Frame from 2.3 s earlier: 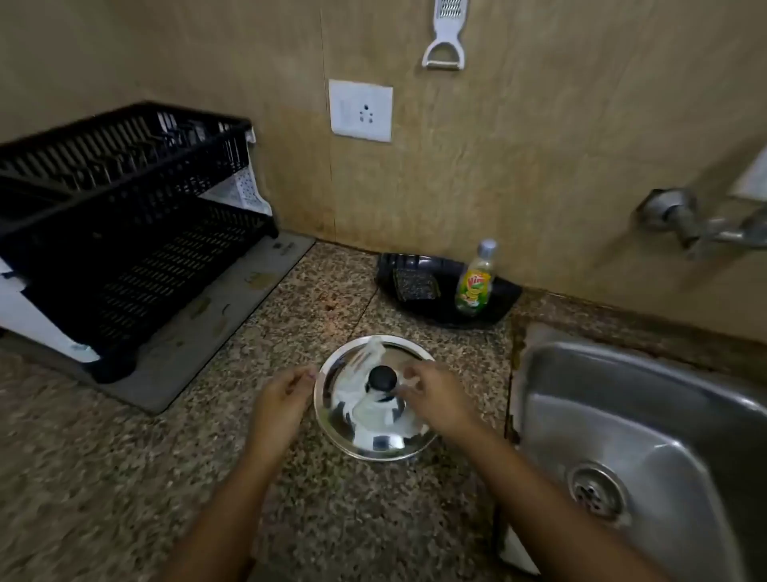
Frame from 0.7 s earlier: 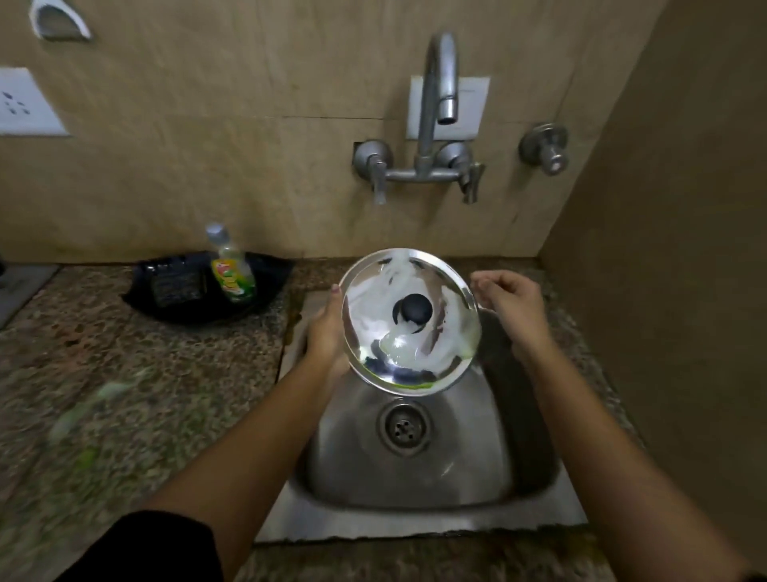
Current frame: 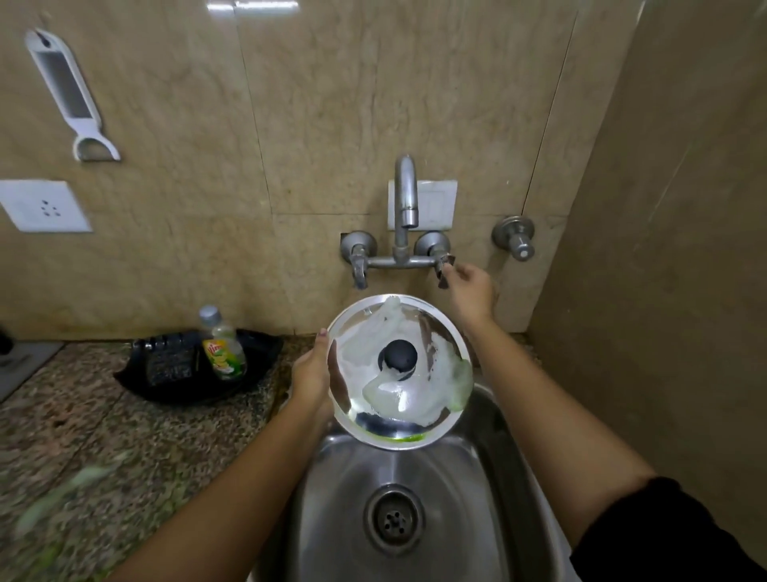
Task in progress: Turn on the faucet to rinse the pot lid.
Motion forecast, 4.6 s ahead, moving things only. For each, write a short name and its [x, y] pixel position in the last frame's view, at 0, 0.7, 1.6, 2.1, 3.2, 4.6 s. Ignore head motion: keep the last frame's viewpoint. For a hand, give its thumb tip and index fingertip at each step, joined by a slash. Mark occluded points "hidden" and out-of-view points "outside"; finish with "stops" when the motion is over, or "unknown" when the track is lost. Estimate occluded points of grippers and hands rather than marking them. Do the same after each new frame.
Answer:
steel pot lid with black knob: [398, 371] [393, 364] [395, 359] [380, 356] [408, 381] [408, 383]
left hand: [330, 330]/[343, 344] [324, 325]/[341, 343] [332, 330]/[347, 343] [317, 340]/[331, 351] [347, 328]/[362, 349] [361, 321]/[373, 342]
right hand: [443, 263]/[443, 267] [451, 267]/[445, 274] [415, 418]/[387, 413] [458, 409]/[433, 387] [393, 301]/[386, 295] [395, 300]/[389, 294]

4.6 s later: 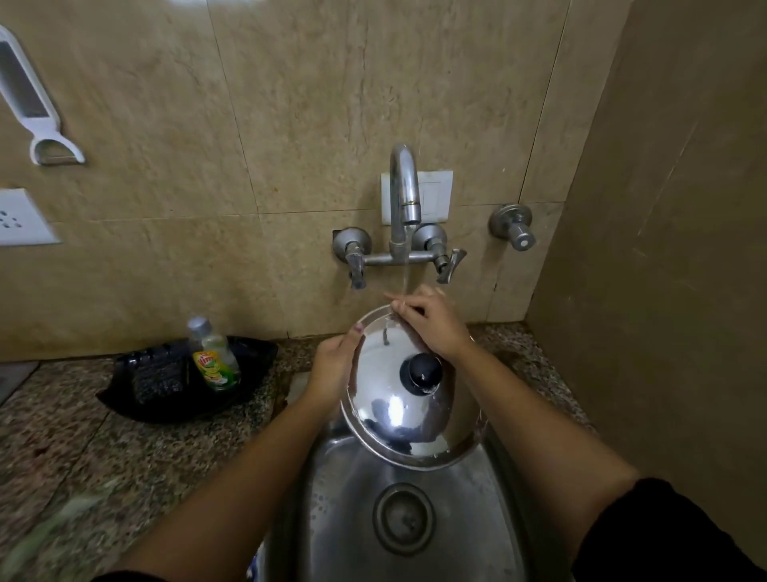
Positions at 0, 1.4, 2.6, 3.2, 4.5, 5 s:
steel pot lid with black knob: [415, 385] [381, 368] [411, 371] [395, 367] [406, 374] [410, 365]
left hand: [361, 323]/[374, 344] [308, 336]/[325, 352] [336, 347]/[364, 363] [324, 343]/[347, 359] [342, 334]/[360, 345] [342, 338]/[363, 352]
right hand: [394, 299]/[386, 293] [427, 423]/[403, 383] [355, 379]/[350, 338] [382, 403]/[370, 362] [445, 248]/[431, 273] [374, 394]/[368, 352]

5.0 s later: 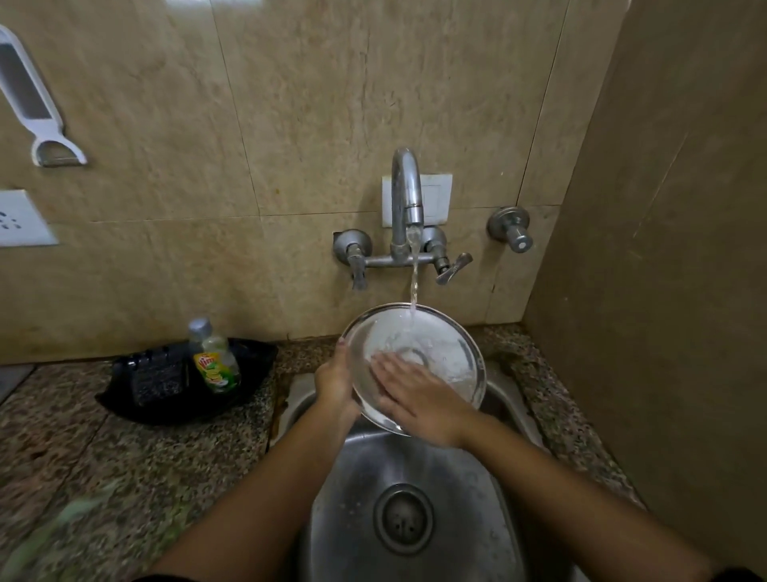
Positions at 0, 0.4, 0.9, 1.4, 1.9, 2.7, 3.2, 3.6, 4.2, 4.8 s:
steel pot lid with black knob: [413, 367] [434, 377] [423, 393] [408, 393] [413, 399] [414, 391] [417, 391] [416, 392] [413, 402] [416, 385]
left hand: [347, 340]/[367, 354] [355, 347]/[378, 357] [385, 361]/[383, 355] [382, 343]/[382, 337] [393, 355]/[396, 341] [393, 340]/[391, 339] [395, 333]/[398, 326] [393, 335]/[394, 329] [399, 343]/[399, 339] [373, 341]/[376, 347]
right hand: [379, 396]/[373, 354] [361, 358]/[358, 320] [397, 312]/[399, 312] [372, 321]/[362, 317] [366, 331]/[364, 331] [399, 310]/[392, 298] [374, 324]/[364, 313] [376, 323]/[363, 312] [387, 323]/[381, 317] [459, 317]/[454, 327]

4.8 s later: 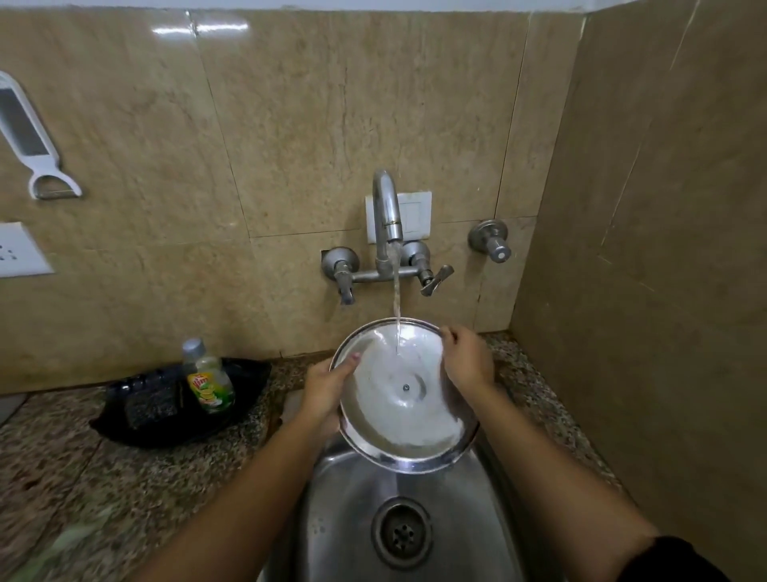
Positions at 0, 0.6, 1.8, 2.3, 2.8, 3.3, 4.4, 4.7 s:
steel pot lid with black knob: [405, 394] [389, 386] [410, 384] [408, 399] [402, 385] [406, 375] [391, 390] [400, 389]
left hand: [362, 352]/[365, 359] [324, 347]/[342, 365] [352, 339]/[359, 362] [364, 335]/[375, 352] [349, 327]/[361, 348] [356, 332]/[362, 349] [326, 343]/[343, 360] [333, 342]/[349, 360]
right hand: [444, 326]/[440, 336] [421, 378]/[434, 337] [437, 316]/[446, 343] [371, 330]/[360, 326] [379, 309]/[361, 296] [409, 296]/[400, 281] [435, 372]/[425, 336] [407, 349]/[390, 320]

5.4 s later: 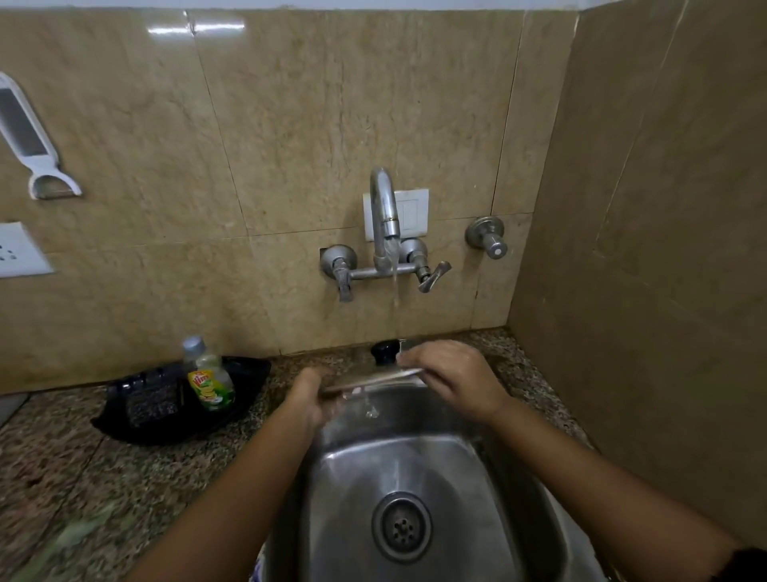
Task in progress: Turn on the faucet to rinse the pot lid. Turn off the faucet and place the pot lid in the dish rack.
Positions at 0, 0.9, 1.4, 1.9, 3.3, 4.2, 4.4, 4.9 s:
steel pot lid with black knob: [379, 376] [403, 378] [416, 384] [399, 386] [420, 385] [376, 359] [378, 358] [372, 361]
left hand: [328, 371]/[343, 375] [370, 352]/[369, 348] [348, 331]/[368, 351] [333, 342]/[355, 361] [374, 349]/[385, 353] [313, 343]/[320, 347] [318, 338]/[325, 344] [308, 347]/[320, 347]
right hand: [414, 366]/[400, 359] [392, 293]/[381, 289] [376, 339]/[392, 296] [399, 340]/[413, 299] [463, 329]/[459, 322] [428, 268]/[442, 253] [423, 269]/[429, 249] [429, 325]/[416, 330]

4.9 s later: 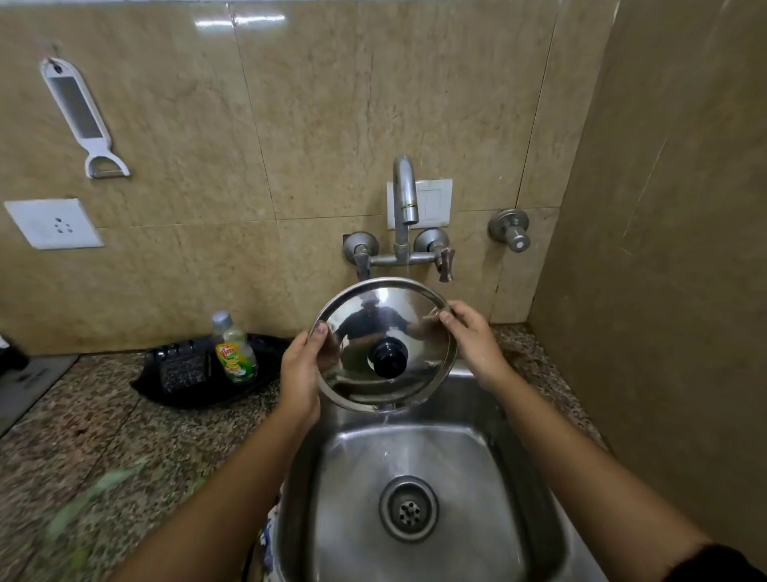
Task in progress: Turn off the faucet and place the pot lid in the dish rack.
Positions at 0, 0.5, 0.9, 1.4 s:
steel pot lid with black knob: [385, 346] [391, 340] [243, 291] outside
left hand: [325, 327]/[336, 328] [327, 357]/[338, 351] [163, 321]/[170, 310] outside
right hand: [443, 314]/[430, 319] [429, 293]/[419, 297] [307, 264]/[297, 260] outside

